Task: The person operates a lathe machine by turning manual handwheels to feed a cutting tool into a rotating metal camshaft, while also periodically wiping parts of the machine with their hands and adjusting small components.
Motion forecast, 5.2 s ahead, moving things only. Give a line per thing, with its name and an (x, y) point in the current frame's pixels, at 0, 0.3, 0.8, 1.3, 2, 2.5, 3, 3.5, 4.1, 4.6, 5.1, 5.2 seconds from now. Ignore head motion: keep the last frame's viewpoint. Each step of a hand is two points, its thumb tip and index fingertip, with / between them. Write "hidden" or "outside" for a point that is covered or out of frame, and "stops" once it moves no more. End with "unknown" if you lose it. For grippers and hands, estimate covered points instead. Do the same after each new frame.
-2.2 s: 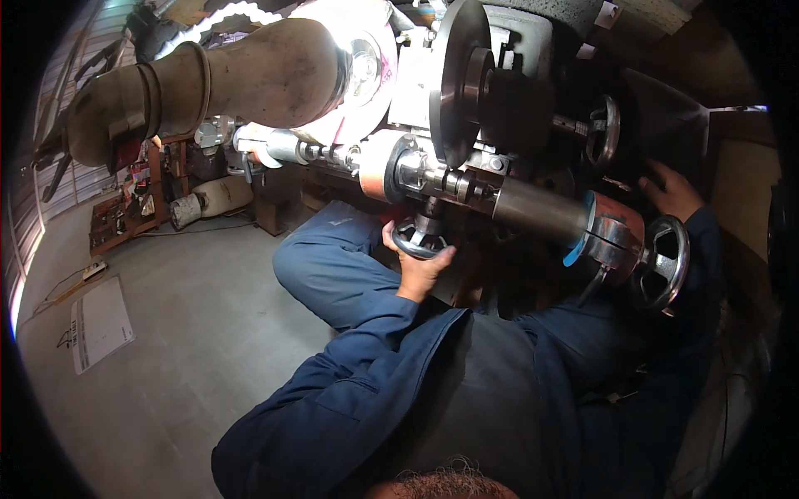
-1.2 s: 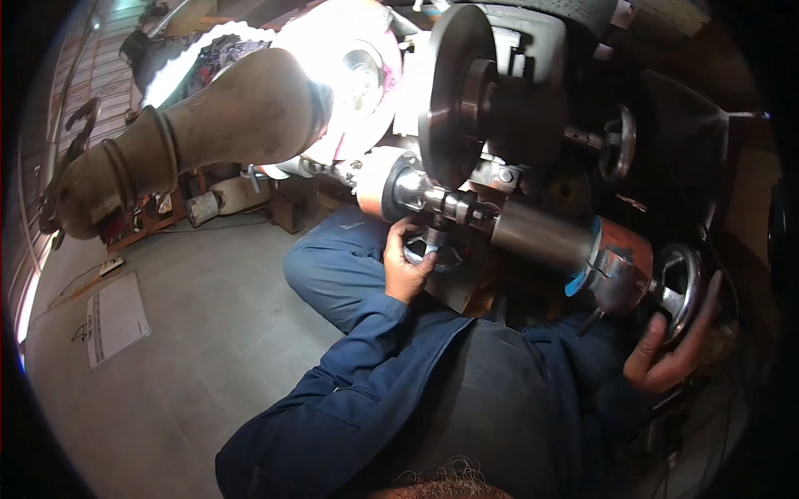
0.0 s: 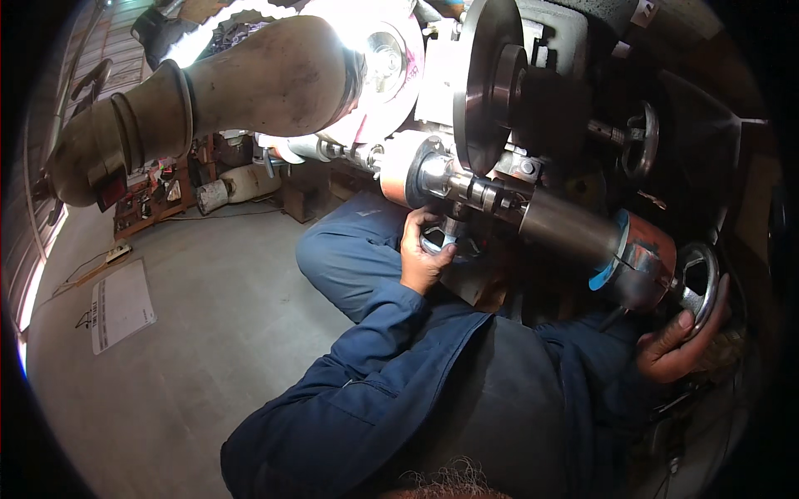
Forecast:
left hand: (457, 244)/(434, 217) (457, 243)/(435, 216) (458, 241)/(436, 216) (464, 241)/(440, 217) (464, 242)/(440, 218) (308, 161)/(319, 166) (270, 128)/(270, 132) (479, 259)/(423, 222) (404, 221)/(466, 216) (444, 245)/(450, 222) (449, 247)/(437, 219) (449, 247)/(436, 219)
right hand: (697, 314)/(724, 276) (689, 321)/(724, 293) (690, 317)/(723, 280) (692, 320)/(724, 285) (704, 305)/(728, 269) (749, 296)/(743, 238) (648, 184)/(646, 185) (656, 164)/(651, 153) (708, 313)/(735, 259) (706, 300)/(724, 270) (708, 296)/(724, 264) (708, 294)/(725, 263)

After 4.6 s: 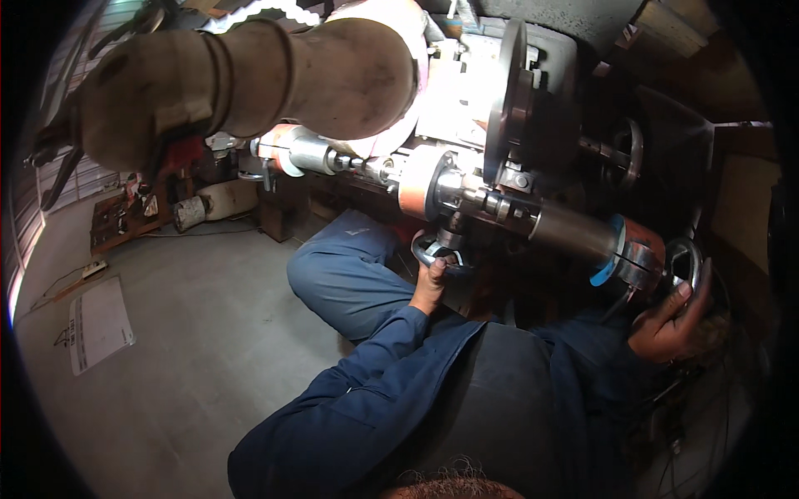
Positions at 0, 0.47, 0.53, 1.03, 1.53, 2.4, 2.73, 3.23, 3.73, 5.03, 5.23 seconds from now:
left hand: (437, 259)/(438, 237) (441, 261)/(426, 235) (442, 261)/(424, 235) (449, 261)/(422, 233) (457, 272)/(443, 228) (460, 274)/(450, 226) (469, 272)/(447, 224) (460, 273)/(452, 221) (454, 277)/(452, 219) (342, 176)/(359, 180) (336, 165)/(360, 181)

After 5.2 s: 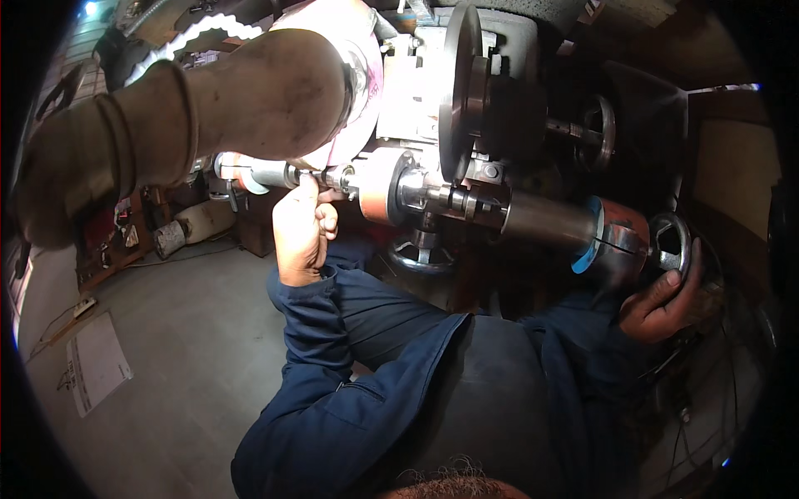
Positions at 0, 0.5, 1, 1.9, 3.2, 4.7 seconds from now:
large chrome spoked handwheel: (669, 251) (670, 250) (670, 249) (668, 264) (672, 255) (641, 318)
left hand: (303, 176)/(329, 188) (304, 178)/(323, 197) (311, 175)/(336, 198) (245, 179)/(255, 179) (235, 148)/(250, 132) (177, 184)/(191, 163)

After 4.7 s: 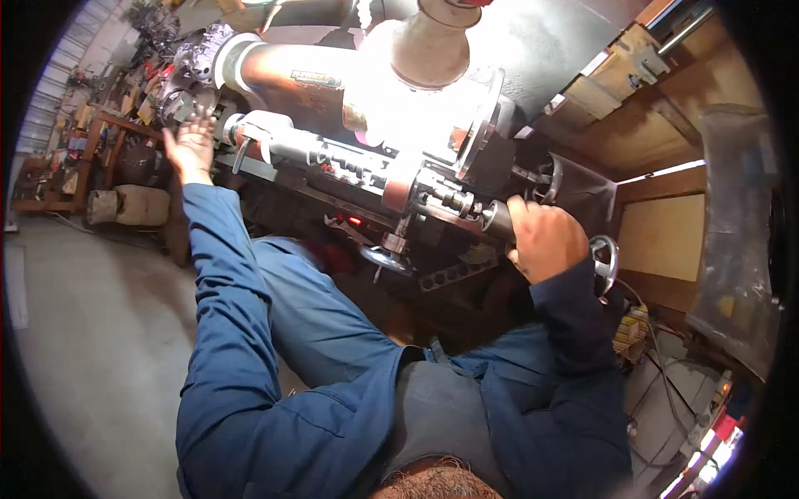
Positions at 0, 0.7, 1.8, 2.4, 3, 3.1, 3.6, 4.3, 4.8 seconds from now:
left hand: (172, 124)/(200, 110) (284, 94)/(282, 78) (296, 99)/(287, 97) (295, 98)/(284, 100) (190, 94)/(207, 94) (235, 86)/(256, 92) (202, 110)/(217, 110) (389, 279)/(382, 241) (391, 281)/(395, 246)
right hand: (520, 245)/(526, 218) (527, 248)/(532, 213) (657, 246)/(641, 214) (626, 257)/(638, 205) (629, 258)/(615, 218) (631, 258)/(619, 221) (626, 256)/(636, 246) (607, 282)/(628, 268) (607, 287)/(626, 276)

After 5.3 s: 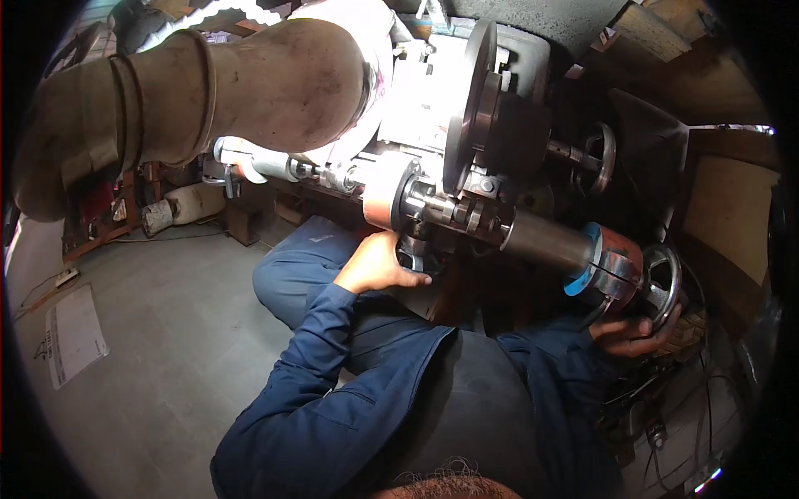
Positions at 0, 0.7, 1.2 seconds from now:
left hand: (422, 283)/(417, 230) (433, 269)/(415, 234) (392, 248)/(412, 228)
right hand: (649, 325)/(679, 306) (669, 313)/(688, 281) (657, 323)/(684, 298)

